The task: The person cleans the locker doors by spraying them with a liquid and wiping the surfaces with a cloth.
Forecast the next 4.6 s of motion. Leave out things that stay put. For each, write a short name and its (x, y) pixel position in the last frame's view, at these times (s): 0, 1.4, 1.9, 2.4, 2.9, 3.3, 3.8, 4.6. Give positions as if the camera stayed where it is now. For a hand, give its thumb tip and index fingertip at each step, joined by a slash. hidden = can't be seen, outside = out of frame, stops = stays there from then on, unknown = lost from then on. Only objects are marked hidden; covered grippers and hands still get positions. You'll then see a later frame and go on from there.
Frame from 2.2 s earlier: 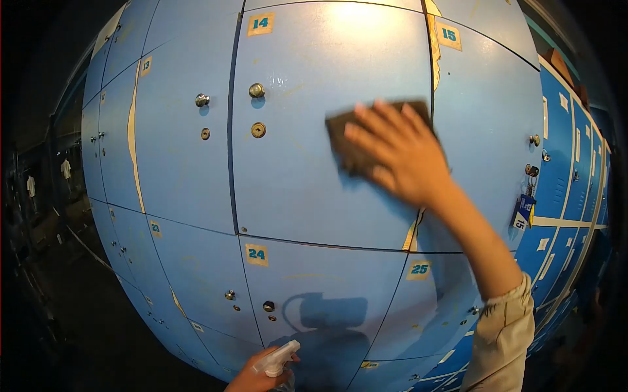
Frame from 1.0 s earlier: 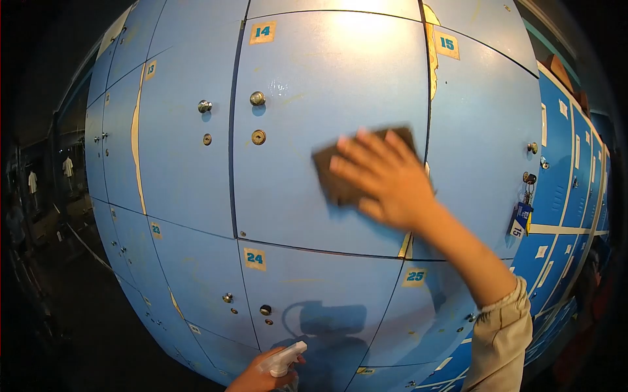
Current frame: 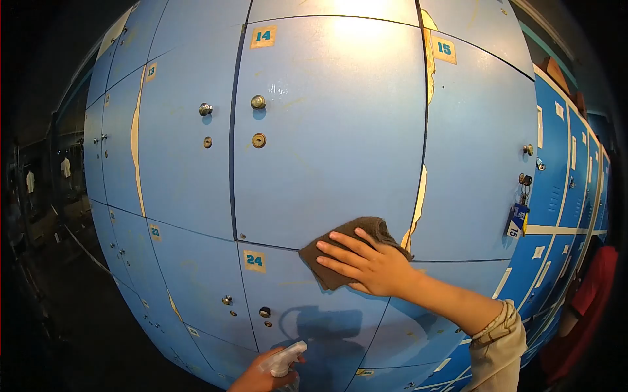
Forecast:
dark brown cleaning cloth: (351, 252) (354, 208) (384, 27) (348, 243) (379, 69) (379, 50) (357, 334) (308, 196)
clear plastic spray bottle: (283, 371) (280, 374) (275, 373) (279, 375) (284, 366) (259, 346) (228, 257) (225, 374)
left hand: (297, 374)/(301, 346) (293, 377)/(297, 348) (288, 373)/(290, 345) (295, 378)/(294, 352) (300, 366)/(297, 340) (277, 341)/(259, 305) (245, 243)/(231, 196) (239, 365)/(224, 333)
right hand: (349, 282)/(320, 254) (359, 240)/(327, 210) (362, 34)/(365, 6) (349, 272)/(321, 240) (370, 90)/(354, 55) (359, 70)/(358, 37) (374, 327)/(357, 319) (315, 227)/(281, 213)

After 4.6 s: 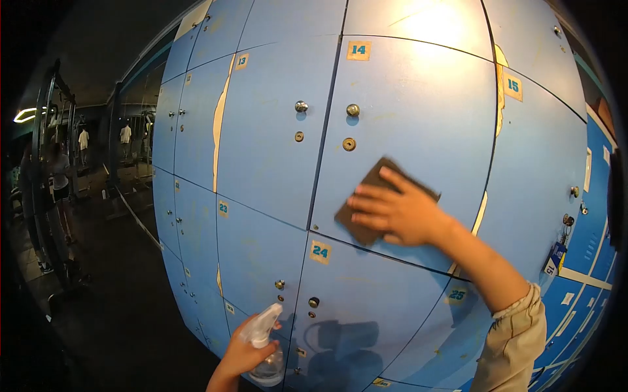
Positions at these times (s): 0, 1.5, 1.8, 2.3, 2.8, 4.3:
dark brown cleaning cloth: (385, 202) (424, 54) (410, 101) (369, 240) (421, 49) (418, 72)
clear plastic spray bottle: (263, 349) (253, 352) (254, 354) (265, 355) (261, 357) (275, 354)
left hand: (280, 344)/(275, 312) (268, 353)/(264, 325) (270, 353)/(266, 327) (282, 355)/(279, 329) (276, 355)/(272, 330) (288, 353)/(284, 325)
right hand: (385, 230)/(358, 212) (406, 62)/(398, 34) (394, 120)/(381, 87) (365, 270)/(341, 246) (401, 58)/(397, 31) (393, 81)/(392, 51)

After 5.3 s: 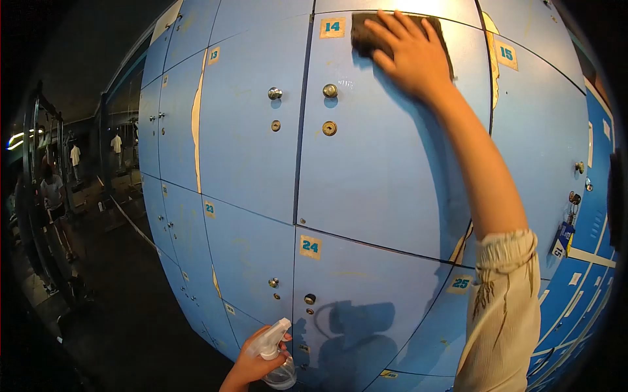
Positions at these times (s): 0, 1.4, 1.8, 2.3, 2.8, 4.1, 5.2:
dark brown cleaning cloth: (400, 42) (405, 28) (379, 136) (379, 151) (397, 36) (392, 26) (393, 48)
right hand: (380, 53)/(370, 22) (382, 39)/(381, 10) (359, 166)/(342, 128) (366, 183)/(344, 147) (373, 47)/(372, 18) (369, 37)/(371, 9) (375, 58)/(366, 26)

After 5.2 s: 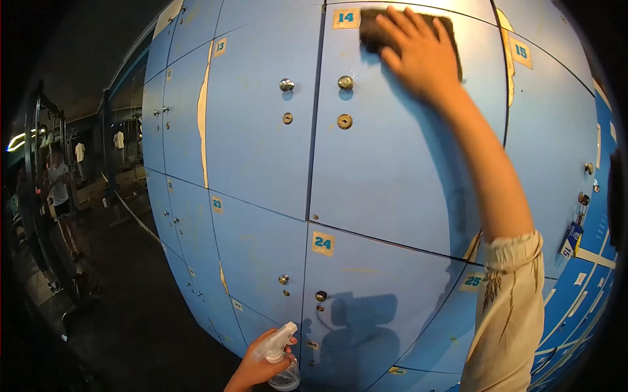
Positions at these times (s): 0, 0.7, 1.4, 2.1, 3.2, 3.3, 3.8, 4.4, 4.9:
dark brown cleaning cloth: (409, 40) (372, 230) (396, 118) (397, 73) (346, 130) (345, 145) (338, 230) (350, 130) (341, 241)
left hand: (294, 359)/(290, 329) (300, 360)/(297, 331) (297, 353)/(293, 324) (296, 351)/(291, 322) (299, 361)/(296, 333) (299, 362)/(297, 334) (301, 363)/(300, 338) (308, 355)/(306, 331) (306, 360)/(304, 337)
right hand: (390, 50)/(382, 17) (361, 258)/(345, 220) (378, 145)/(366, 103) (371, 87)/(371, 49) (322, 154)/(319, 111) (323, 173)/(318, 129) (328, 257)/(310, 223) (330, 157)/(322, 113) (329, 266)/(314, 231)

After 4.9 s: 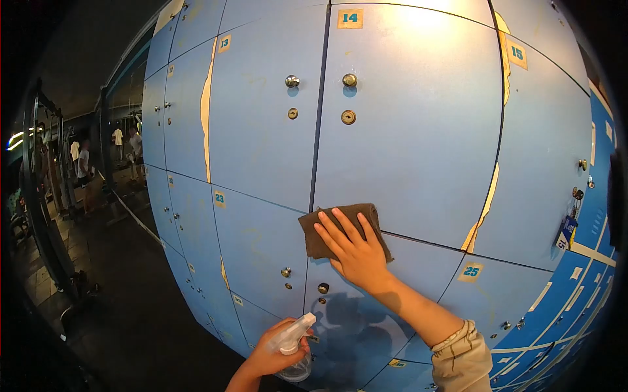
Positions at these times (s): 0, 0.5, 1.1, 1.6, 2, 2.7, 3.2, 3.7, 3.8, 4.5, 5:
dark brown cleaning cloth: (343, 232) (372, 129) (354, 226) (359, 152) (362, 183) (374, 129) (353, 217) (367, 166) (386, 115) (357, 234) (413, 67)
clear plastic spray bottle: (291, 351) (296, 348) (319, 368) (342, 356) (383, 366) (391, 373) (313, 361) (278, 350) (283, 352) (300, 355) (284, 347)
left hand: (311, 351)/(309, 328) (315, 350)/(315, 324) outside/(383, 364) outside/(414, 368) outside/(422, 377) outside/(405, 386) (316, 377)/(342, 361) (292, 349)/(289, 329) (297, 350)/(294, 330) (308, 360)/(302, 326) (294, 352)/(293, 319)
right hand: (331, 257)/(318, 223) (349, 153)/(345, 110) (345, 251)/(329, 216) (346, 172)/(331, 134) (347, 205)/(337, 164) (357, 148)/(349, 108) (338, 241)/(330, 202) (353, 195)/(339, 155) (367, 143)/(359, 102) (352, 266)/(327, 237) (397, 81)/(388, 44)

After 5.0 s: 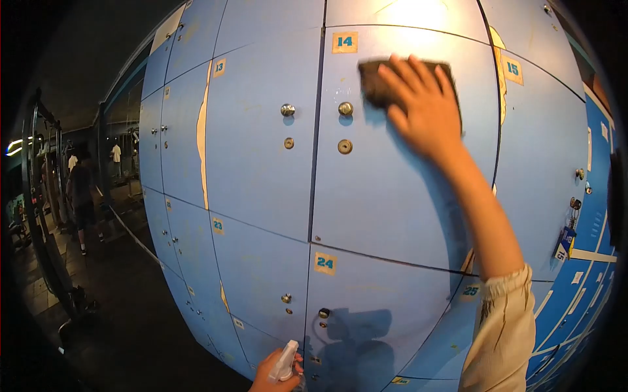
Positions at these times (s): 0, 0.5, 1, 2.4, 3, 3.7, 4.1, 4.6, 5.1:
dark brown cleaning cloth: (409, 92) (403, 131) (383, 144) (369, 19) (360, 99) (362, 28) (343, 115) (346, 102) (352, 147)
clear plastic spray bottle: (286, 370) (264, 360) (257, 354) (254, 348) (248, 348) (249, 350) (241, 358) (226, 363) (227, 349)
left hand: (297, 375)/(294, 344) (276, 364)/(276, 338) (268, 360)/(269, 337) (265, 356)/(267, 338) (262, 356)/(266, 333) (265, 359)/(263, 334) (253, 361)/(256, 342) (238, 365)/(242, 346) (236, 346)/(238, 335)
right hand: (393, 107)/(384, 69) (389, 154)/(379, 109) (374, 171)/(358, 125) (350, 31)/(351, 6) (350, 119)/(341, 85) (344, 33)/(346, 12) (329, 130)/(326, 103) (334, 108)/(342, 100) (347, 165)/(348, 136)

